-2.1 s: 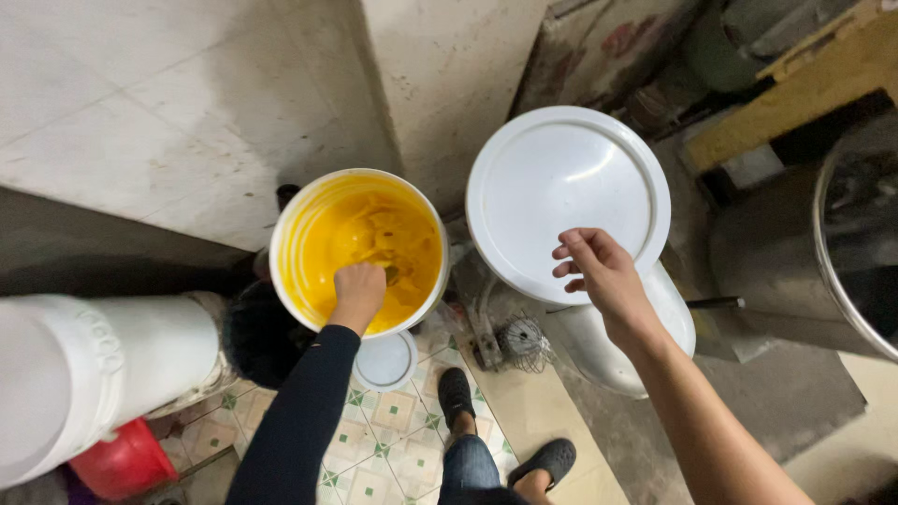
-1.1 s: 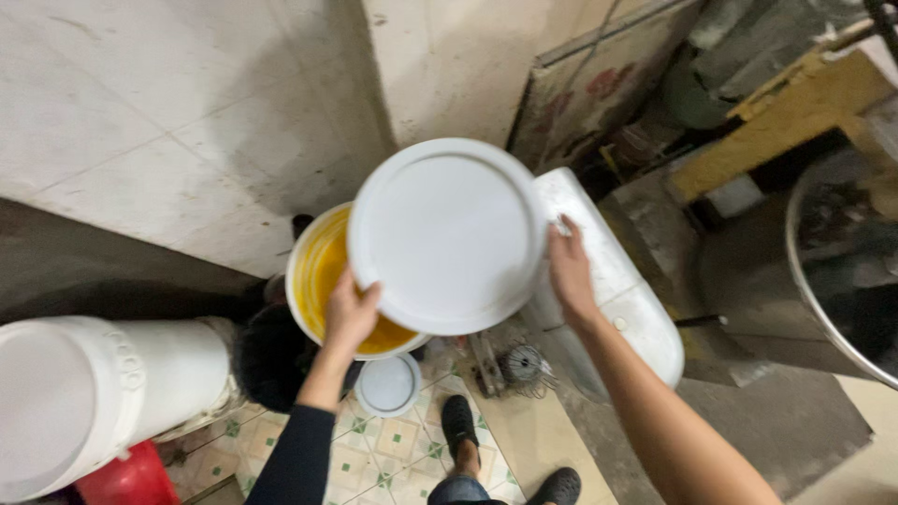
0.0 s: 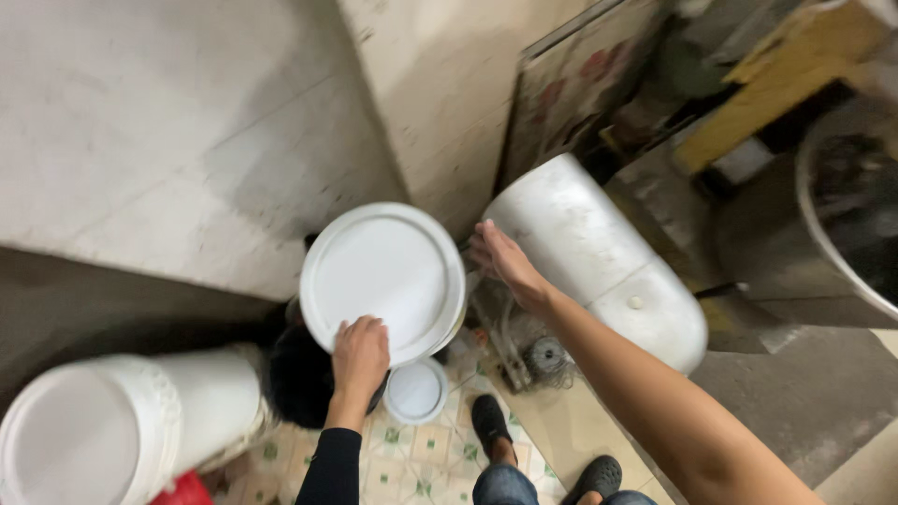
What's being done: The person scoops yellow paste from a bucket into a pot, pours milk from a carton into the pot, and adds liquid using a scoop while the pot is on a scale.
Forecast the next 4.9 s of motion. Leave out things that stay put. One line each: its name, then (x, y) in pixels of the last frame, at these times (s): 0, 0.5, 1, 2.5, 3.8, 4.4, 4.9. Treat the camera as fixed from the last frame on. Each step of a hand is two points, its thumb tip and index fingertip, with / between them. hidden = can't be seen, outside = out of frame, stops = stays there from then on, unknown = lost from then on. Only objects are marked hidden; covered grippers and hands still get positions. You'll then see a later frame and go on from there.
white round bucket lid: (382, 283) (381, 347) hidden hidden hidden hidden hidden
left hand: (385, 326)/(380, 317) (702, 316)/(707, 277) outside outside outside outside outside
right hand: (490, 219)/(479, 225) (735, 305)/(644, 293) outside outside outside outside outside

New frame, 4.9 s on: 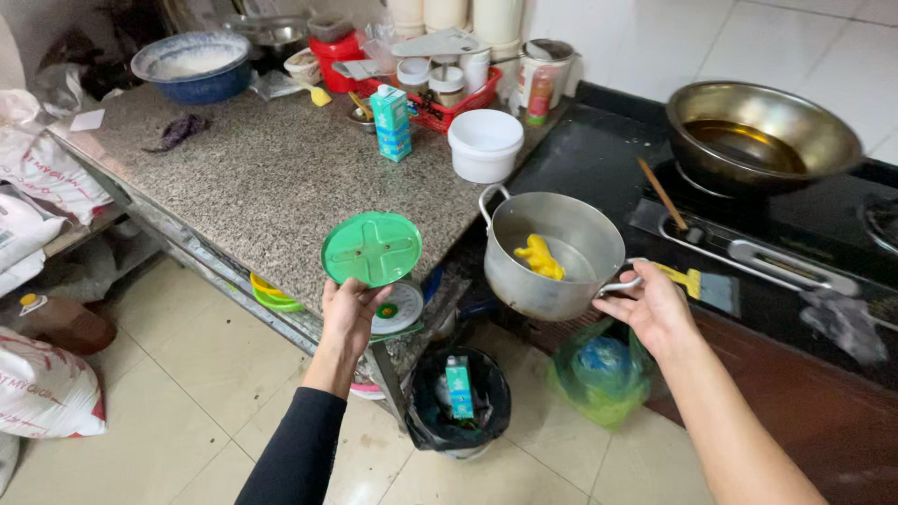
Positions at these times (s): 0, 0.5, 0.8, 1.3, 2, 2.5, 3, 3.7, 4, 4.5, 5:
green kitchen scale: (379, 274) (378, 194) (383, 181) stops
aluminium pot with two handles: (553, 255) (441, 133) (385, 122) (363, 139) (410, 109) stops
left hand: (360, 283)/(356, 271) (377, 214)/(370, 201) (346, 207)/(344, 201) (287, 186)/(289, 177) (669, 265)/(694, 219) outside outside outside outside outside outside
right hand: (637, 263)/(630, 279) (523, 157)/(517, 172) (464, 137)/(459, 149) (443, 149)/(439, 161) (692, 220)/(635, 214) outside outside outside unknown

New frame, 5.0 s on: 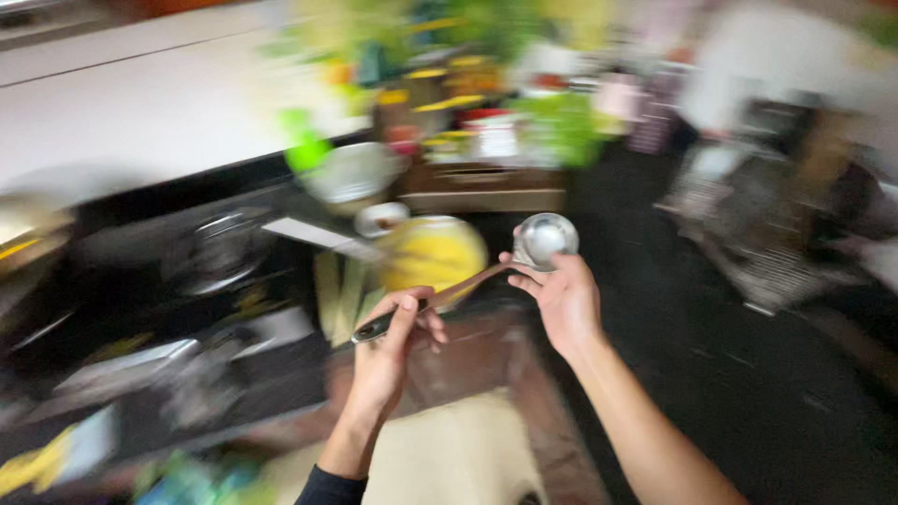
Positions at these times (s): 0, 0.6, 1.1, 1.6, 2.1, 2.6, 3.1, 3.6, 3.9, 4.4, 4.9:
aluminium pot with two handles: outside outside outside outside outside outside outside (80, 188) (101, 168) (102, 154) (98, 148)
steel ladle with black handle: (477, 278) outside hidden hidden hidden hidden outside outside outside outside outside
left hand: (411, 301)/(430, 290) outside unknown
right hand: (555, 252)/(530, 230) outside outside outside outside outside outside (143, 196)/(135, 210) (153, 173)/(145, 183) (151, 151)/(151, 160) (155, 145)/(150, 160)

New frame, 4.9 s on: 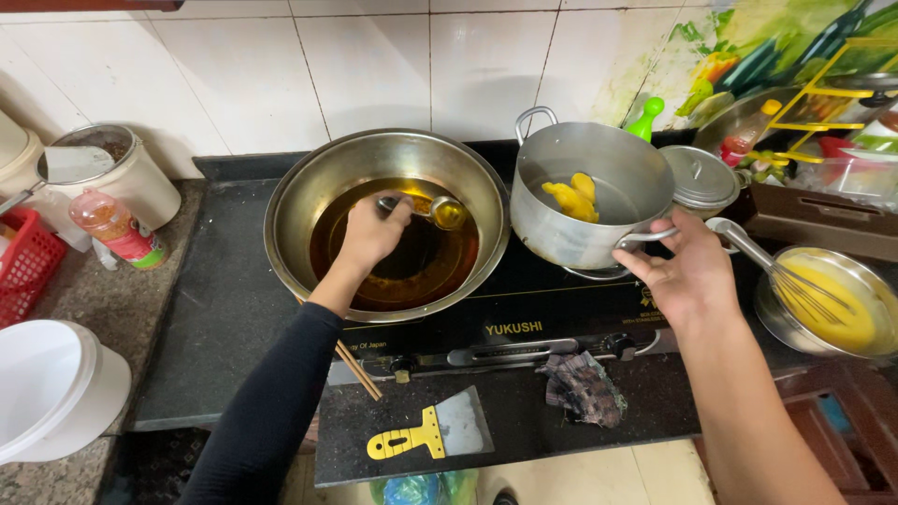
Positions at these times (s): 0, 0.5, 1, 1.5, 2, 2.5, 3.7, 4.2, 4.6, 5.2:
aluminium pot with two handles: (591, 194) (576, 193) (509, 176) (469, 190) (454, 208) (442, 209) (480, 177) (480, 185) stops
steel ladle with black handle: (422, 210) (387, 218) (303, 211) (263, 238) (290, 161) (399, 175) (262, 177) (326, 260) (332, 265) (330, 270)
left hand: (407, 201)/(405, 199) (353, 201)/(362, 204) (241, 181)/(264, 189) (189, 212)/(216, 217) (198, 124)/(233, 135) (394, 205)/(388, 181) (181, 187)/(213, 184) (303, 249)/(303, 245) (308, 256)/(309, 253) (284, 259)/(297, 259)
right hand: (678, 209)/(661, 224) (664, 207)/(651, 210) (579, 176)/(563, 194) (526, 187)/(511, 199) (507, 203)/(493, 209) (505, 202)/(493, 223) (545, 184)/(528, 204) (552, 186)/(534, 205) stops

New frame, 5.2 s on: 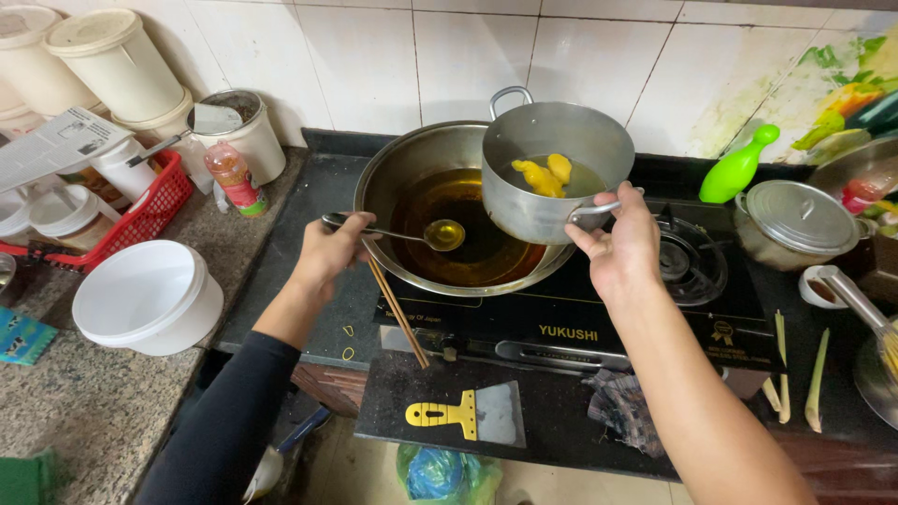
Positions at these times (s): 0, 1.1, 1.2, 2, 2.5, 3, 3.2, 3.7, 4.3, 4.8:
aluminium pot with two handles: (556, 171) (536, 187) (535, 187) (515, 191) (513, 188) (513, 187) (509, 191) (546, 172) (543, 180) (545, 180)
steel ladle with black handle: (400, 234) (349, 174) (350, 154) (489, 146) (516, 150) (491, 168) (449, 153) (358, 158) (395, 233) (404, 241)
left hand: (363, 217)/(373, 220) (292, 144)/(310, 152) (291, 124)/(310, 134) (482, 200)/(483, 173) (469, 236)/(500, 203) (468, 218)/(475, 193) (404, 147)/(418, 141) (321, 155)/(333, 154) (380, 227)/(381, 222) (384, 225)/(388, 227)
right hand: (626, 185)/(605, 203) (596, 194)/(577, 204) (592, 194)/(575, 204) (584, 197)/(565, 213) (585, 197)/(567, 211) (586, 197)/(566, 214) (583, 199)/(562, 214) (613, 188)/(593, 202) stops

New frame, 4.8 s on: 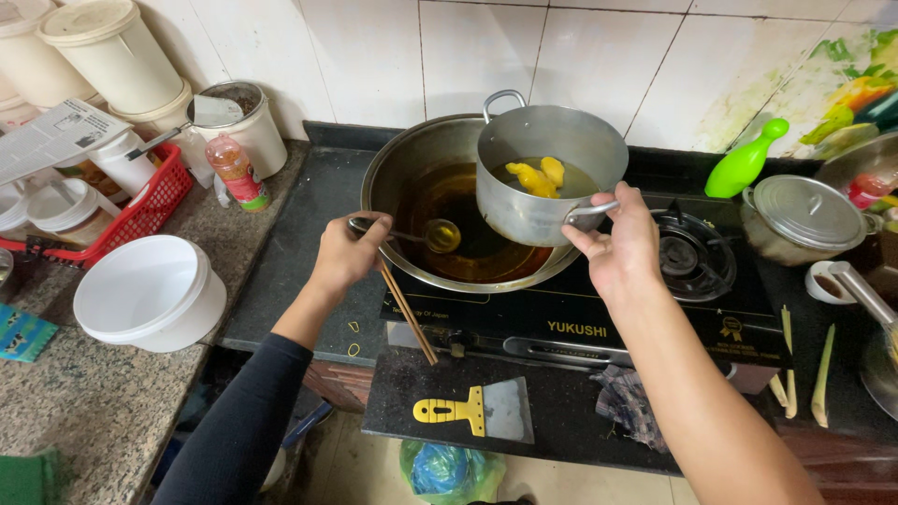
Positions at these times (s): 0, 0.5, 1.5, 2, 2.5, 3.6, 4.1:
aluminium pot with two handles: (550, 174) (561, 170) (542, 181) (451, 250) outside outside outside
steel ladle with black handle: (407, 234) (407, 229) (359, 117) (357, 123) outside outside outside
left hand: (388, 218)/(391, 221) (372, 211)/(380, 211) (297, 70)/(322, 84) (279, 44)/(310, 74) outside outside outside
right hand: (621, 184)/(601, 201) (633, 181)/(610, 196) (608, 185)/(589, 196) (558, 191)/(546, 212) (370, 252)/(367, 284) outside (0, 390)/(2, 415)

